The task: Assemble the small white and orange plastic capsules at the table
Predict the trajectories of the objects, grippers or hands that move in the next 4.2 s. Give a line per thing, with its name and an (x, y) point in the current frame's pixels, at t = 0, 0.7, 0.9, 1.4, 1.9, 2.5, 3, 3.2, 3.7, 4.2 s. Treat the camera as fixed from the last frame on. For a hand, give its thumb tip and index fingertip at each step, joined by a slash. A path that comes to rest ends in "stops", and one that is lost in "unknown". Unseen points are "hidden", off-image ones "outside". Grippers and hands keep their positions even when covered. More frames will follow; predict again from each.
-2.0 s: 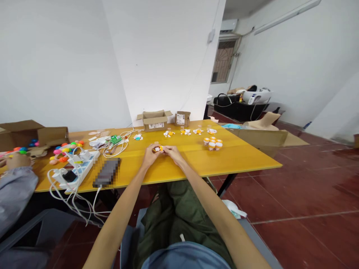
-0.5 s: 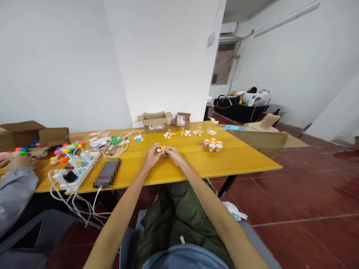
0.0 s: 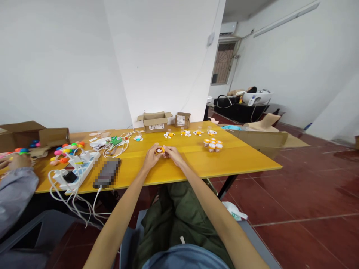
white and orange plastic capsule: (160, 150) (160, 151) (160, 150) (160, 150) (159, 150) (160, 150) (161, 151) (161, 151) (160, 151) (153, 146)
left hand: (164, 153)/(163, 150) (164, 153)/(164, 150) (162, 152)/(162, 149) (163, 153)/(163, 149) (163, 152)/(162, 149) (163, 154)/(163, 150) (163, 154)/(164, 151) (163, 155)/(165, 151) (164, 155)/(164, 150) (157, 148)/(155, 146)
right hand: (161, 146)/(161, 153) (159, 146)/(161, 154) (161, 144)/(159, 152) (161, 146)/(160, 153) (161, 146)/(160, 152) (160, 145)/(160, 153) (160, 144)/(160, 155) (160, 145)/(161, 156) (160, 144)/(162, 156) (160, 147)/(158, 143)

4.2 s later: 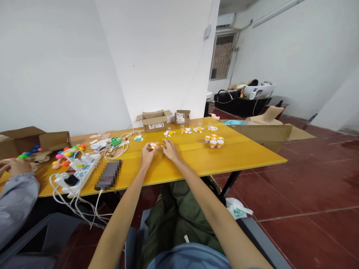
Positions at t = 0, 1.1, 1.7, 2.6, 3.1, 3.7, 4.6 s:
white and orange plastic capsule: (154, 146) (159, 151) stops
left hand: (158, 147)/(155, 145) (161, 155)/(160, 151) (163, 155)/(161, 151) (166, 153)/(165, 150) (164, 150)/(165, 152) stops
right hand: (160, 146)/(158, 142) (165, 148)/(167, 144) (163, 150)/(165, 146) (163, 151)/(164, 148) stops

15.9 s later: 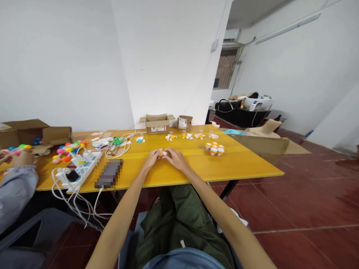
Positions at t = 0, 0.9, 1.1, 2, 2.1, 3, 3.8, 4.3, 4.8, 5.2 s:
left hand: (163, 149)/(159, 157) (164, 148)/(160, 157) (165, 148)/(161, 157) (165, 148)/(161, 157) (164, 148)/(161, 158) (165, 152)/(165, 153) (166, 153)/(164, 153) (164, 155)/(164, 151) (165, 157)/(164, 151) (166, 159)/(163, 153)

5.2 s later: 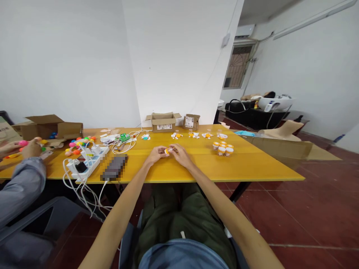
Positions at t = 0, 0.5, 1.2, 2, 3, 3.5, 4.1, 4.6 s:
right hand: (169, 150)/(165, 148) (167, 151)/(167, 153) (167, 150)/(169, 153) (167, 151)/(166, 149) (167, 152)/(166, 150) (167, 151)/(168, 151) (166, 153)/(167, 145) (191, 143)/(196, 130)

